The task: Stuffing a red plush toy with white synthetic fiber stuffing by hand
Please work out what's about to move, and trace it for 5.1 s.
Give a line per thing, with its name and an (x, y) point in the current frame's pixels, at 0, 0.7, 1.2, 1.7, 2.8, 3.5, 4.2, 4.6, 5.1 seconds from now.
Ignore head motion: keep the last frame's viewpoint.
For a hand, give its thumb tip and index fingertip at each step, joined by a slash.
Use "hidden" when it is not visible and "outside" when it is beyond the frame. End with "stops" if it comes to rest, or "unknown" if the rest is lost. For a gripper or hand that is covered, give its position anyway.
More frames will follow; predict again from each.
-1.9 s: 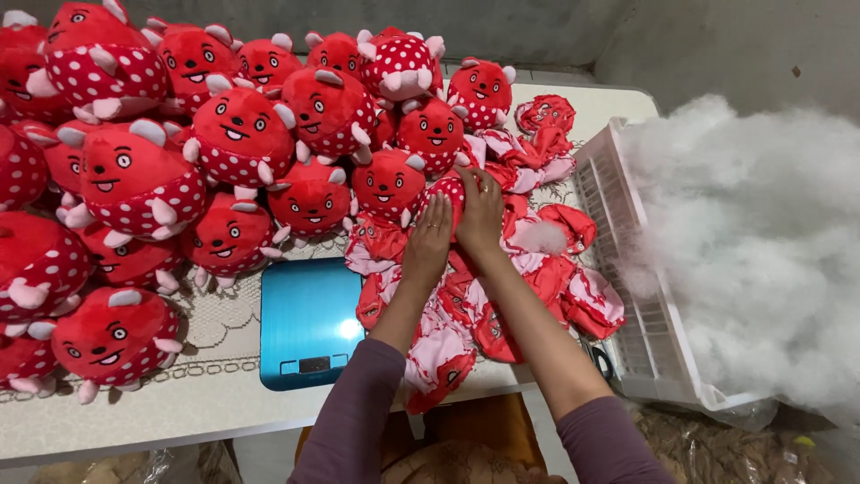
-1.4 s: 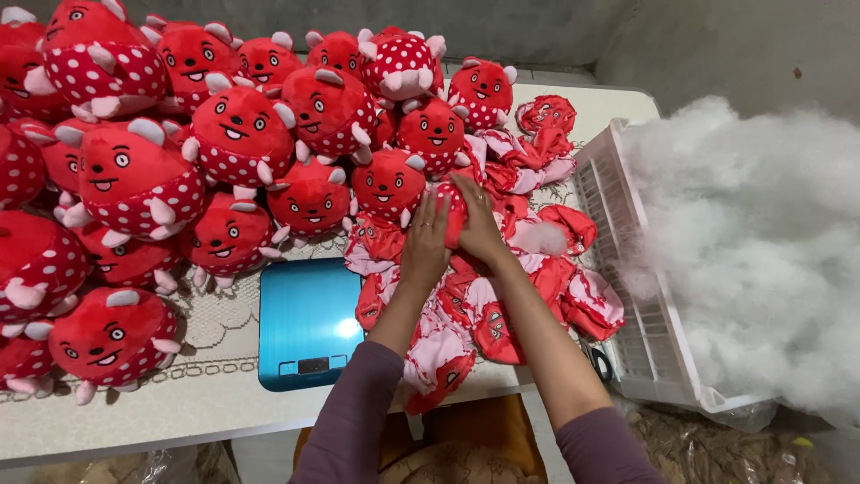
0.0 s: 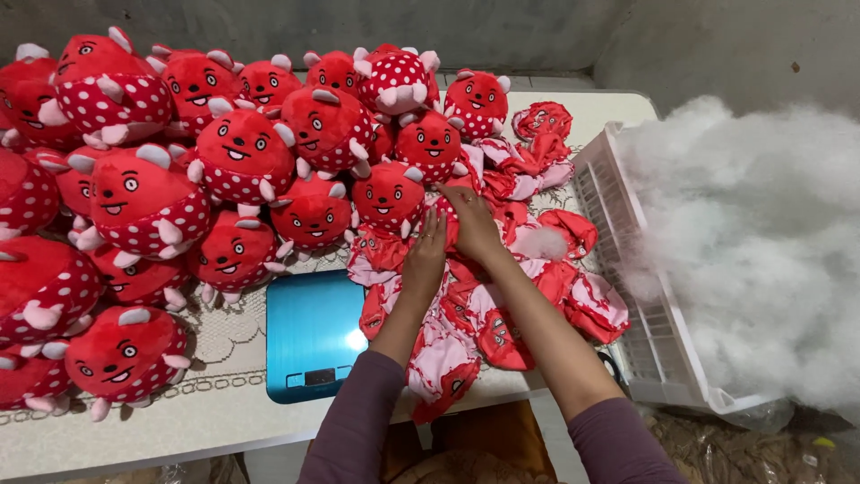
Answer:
left hand: (435, 242)/(444, 213) (437, 252)/(443, 208) (436, 226)/(438, 197) (448, 227)/(451, 206) (451, 235)/(457, 227) (453, 231)/(448, 202) (444, 234)/(443, 198) (437, 238)/(445, 203) (437, 238)/(445, 203)
right hand: (454, 232)/(438, 185) (468, 249)/(456, 191) (461, 210)/(477, 175) (463, 230)/(457, 211) (462, 234)/(456, 218) (463, 236)/(464, 211) (476, 233)/(459, 181) (454, 228)/(441, 179) (452, 225)/(444, 182)

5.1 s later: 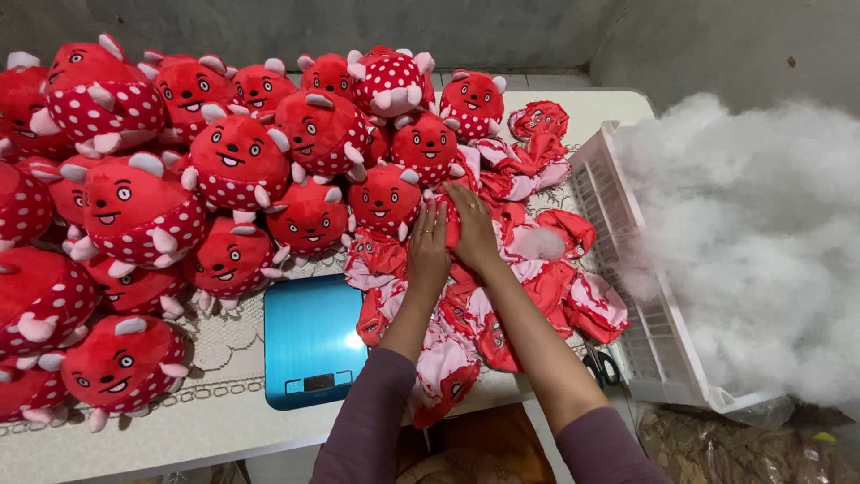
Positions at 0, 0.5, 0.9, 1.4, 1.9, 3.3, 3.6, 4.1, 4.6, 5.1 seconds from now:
left hand: (437, 240)/(443, 204) (438, 233)/(446, 206) (447, 232)/(457, 208) (450, 234)/(462, 215) (449, 232)/(460, 208) (442, 233)/(451, 215) (438, 237)/(452, 222) (442, 236)/(456, 213) (436, 236)/(447, 215) (441, 233)/(454, 209)
right hand: (451, 227)/(442, 183) (460, 229)/(432, 191) (448, 212)/(437, 188) (465, 215)/(452, 188) (473, 226)/(457, 193) (465, 241)/(455, 226) (468, 240)/(460, 228) (465, 234)/(455, 221) (460, 238)/(455, 227) (457, 234)/(453, 189)

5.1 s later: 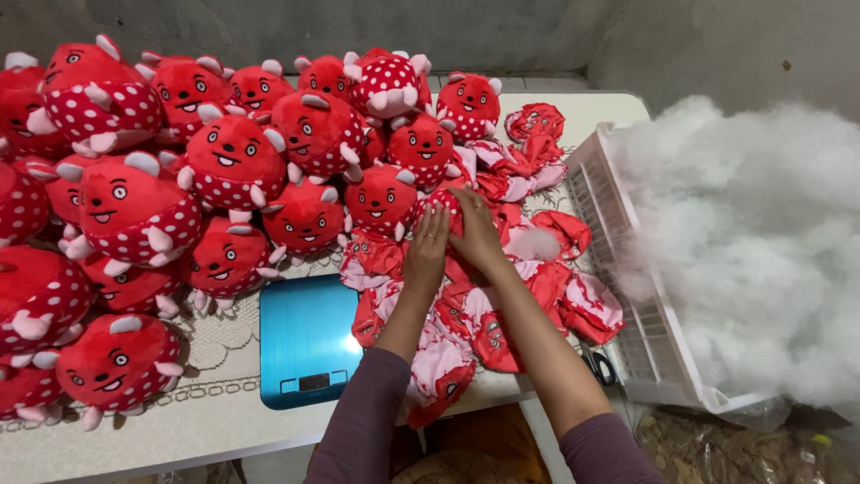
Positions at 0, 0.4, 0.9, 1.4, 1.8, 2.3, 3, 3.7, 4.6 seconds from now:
small tuft of white stuffing: (535, 243) (535, 243) (535, 243) (535, 243) (535, 243) (535, 243) (535, 243) hidden (447, 239)
left hand: (436, 233)/(449, 209) (442, 237)/(455, 211) (433, 240)/(441, 208) (432, 238)/(439, 203) (433, 235)/(443, 207) (443, 239)/(445, 206) (453, 245)/(468, 217) (496, 245)/(511, 218) (449, 241)/(435, 233)
right hand: (452, 234)/(448, 189) (458, 227)/(443, 184) (442, 211)/(433, 186) (451, 238)/(439, 191) (441, 212)/(432, 184) (453, 260)/(451, 217) (472, 249)/(463, 223) (505, 235)/(506, 229) (507, 218)/(515, 212)

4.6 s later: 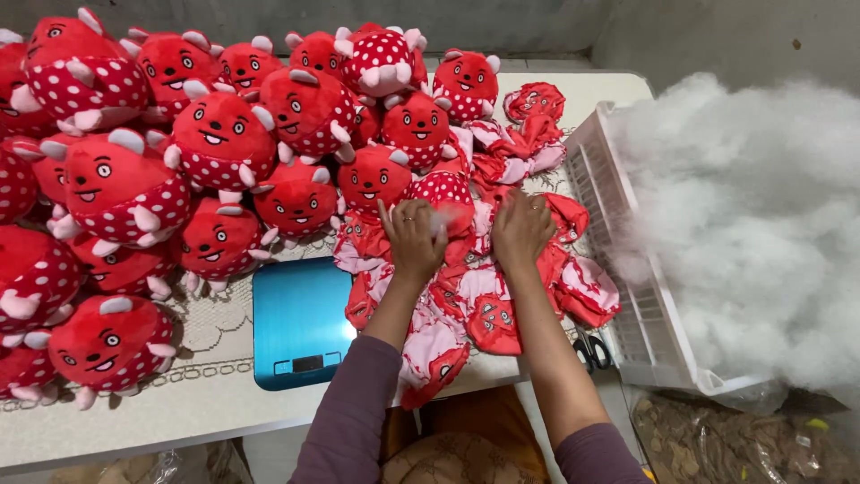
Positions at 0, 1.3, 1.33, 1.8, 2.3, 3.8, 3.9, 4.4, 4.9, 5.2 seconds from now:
left hand: (444, 224)/(430, 216) (440, 218)/(438, 196) (440, 218)/(439, 196) (443, 221)/(444, 201) (429, 227)/(438, 187) (427, 222)/(441, 194) (427, 222)/(436, 189) (434, 220)/(445, 193) stops
right hand: (503, 201)/(512, 194) (449, 231)/(447, 226) (449, 231)/(447, 226) (453, 207)/(454, 200) (442, 233)/(447, 209) (441, 194)/(434, 170) (454, 210)/(434, 167) (442, 198)/(435, 169) (466, 210)/(482, 188) (495, 220)/(486, 202)

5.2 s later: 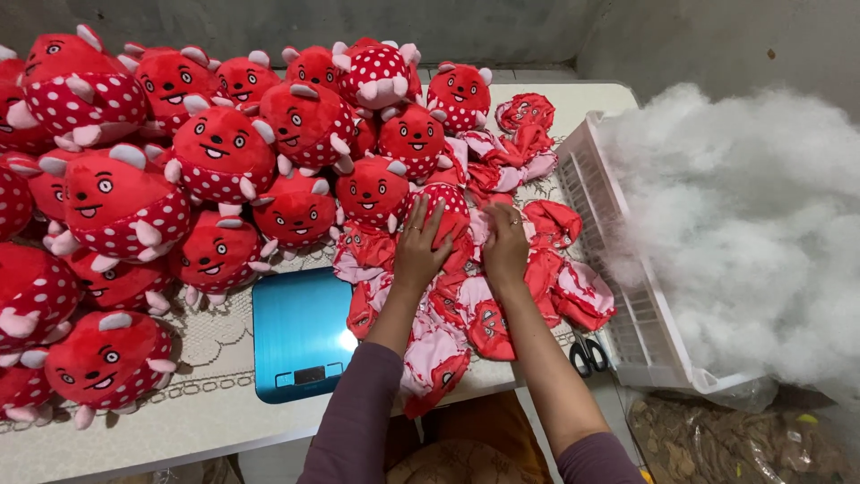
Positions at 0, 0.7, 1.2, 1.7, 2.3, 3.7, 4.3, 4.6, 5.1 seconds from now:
left hand: (448, 232)/(444, 201) (442, 230)/(444, 208) (442, 225)/(442, 191) (440, 191)/(445, 182) (430, 205)/(447, 181) (449, 215)/(463, 188) (444, 205)/(451, 194) (439, 241)/(453, 196) (434, 199)/(449, 182)
right hand: (492, 227)/(483, 210) (452, 219)/(451, 193) (457, 233)/(451, 194) (440, 242)/(447, 200) (464, 229)/(446, 211) (454, 222)/(453, 208) (452, 227)/(448, 219) (453, 227)/(447, 217) (438, 233)/(468, 200)

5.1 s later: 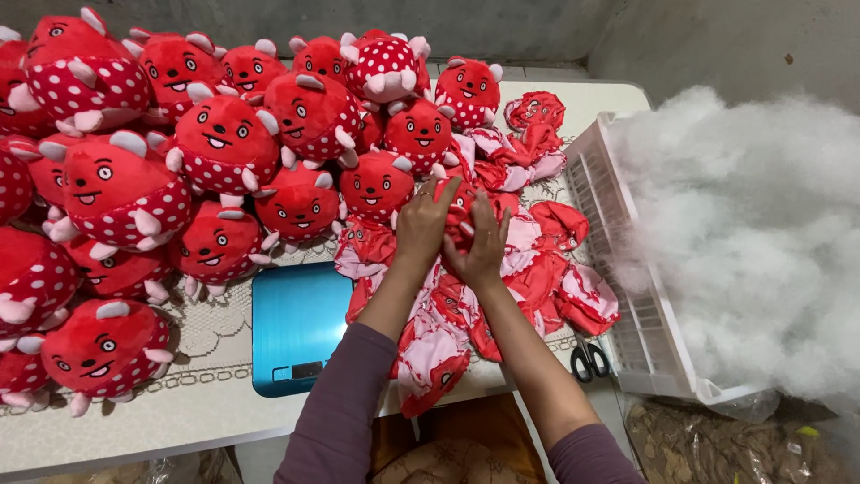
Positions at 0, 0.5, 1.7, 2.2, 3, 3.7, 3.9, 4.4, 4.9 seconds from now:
left hand: (439, 197)/(456, 179) (442, 227)/(452, 185) (454, 203)/(461, 197) (461, 223)/(472, 196) (445, 226)/(465, 191) (443, 214)/(462, 187) (446, 211)/(460, 196) (445, 215)/(459, 196) (458, 209)/(466, 197)
right hand: (442, 232)/(473, 199) (458, 225)/(458, 201) (453, 243)/(449, 215) (460, 238)/(460, 207) (471, 229)/(454, 213) (471, 233)/(453, 221) (462, 233)/(444, 225) (465, 226)/(459, 206) (467, 228)/(451, 220)

